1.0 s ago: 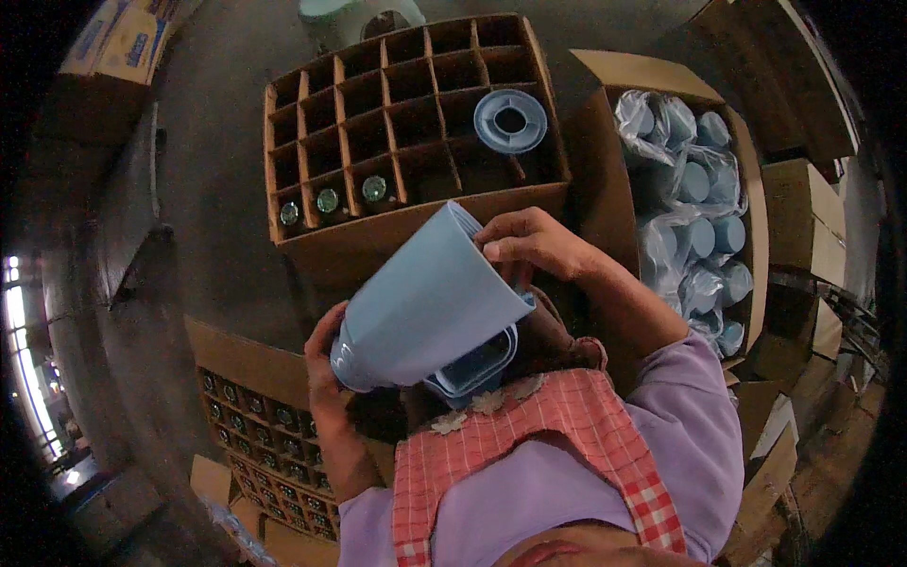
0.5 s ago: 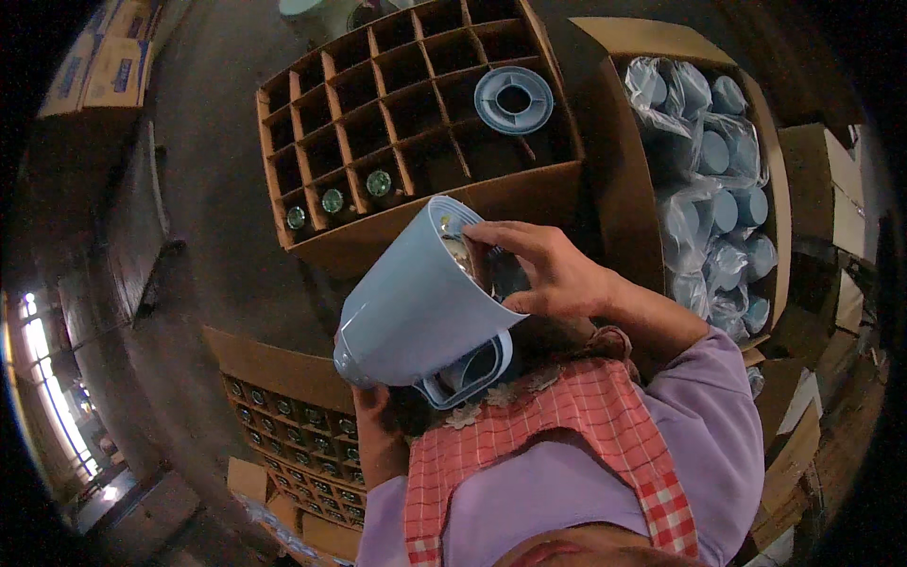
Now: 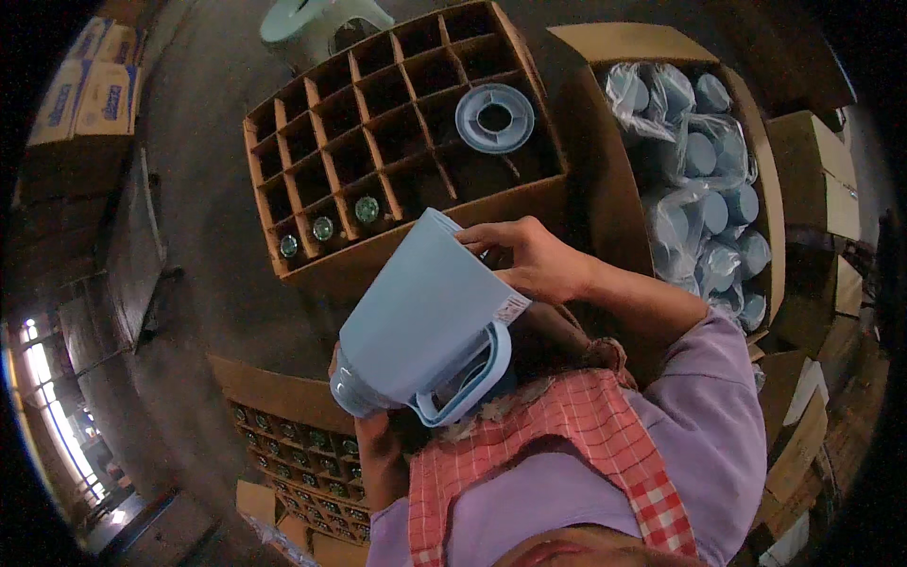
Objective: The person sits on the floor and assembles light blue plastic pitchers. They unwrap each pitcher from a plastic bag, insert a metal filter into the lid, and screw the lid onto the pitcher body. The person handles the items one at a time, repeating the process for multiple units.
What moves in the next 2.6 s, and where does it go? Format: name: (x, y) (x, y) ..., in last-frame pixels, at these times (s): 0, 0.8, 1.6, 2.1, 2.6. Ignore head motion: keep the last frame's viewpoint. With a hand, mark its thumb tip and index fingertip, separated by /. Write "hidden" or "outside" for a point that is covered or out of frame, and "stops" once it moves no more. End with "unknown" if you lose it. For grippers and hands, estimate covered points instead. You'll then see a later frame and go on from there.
light blue plastic pitcher body: (422, 319) (414, 299) (429, 333) (449, 338) (438, 325)
light blue threaded ring lid: (495, 118) (482, 143) (504, 294) (523, 237) (518, 222)
left hand: (379, 395)/(370, 380) (372, 338)/(360, 318) (390, 344)/(375, 323) (364, 374)/(343, 353) (353, 359)/(342, 345)
right hand: (476, 287)/(450, 235) (519, 159)/(492, 127) (555, 393)/(545, 321) (523, 220)/(511, 229) (552, 228)/(523, 205)

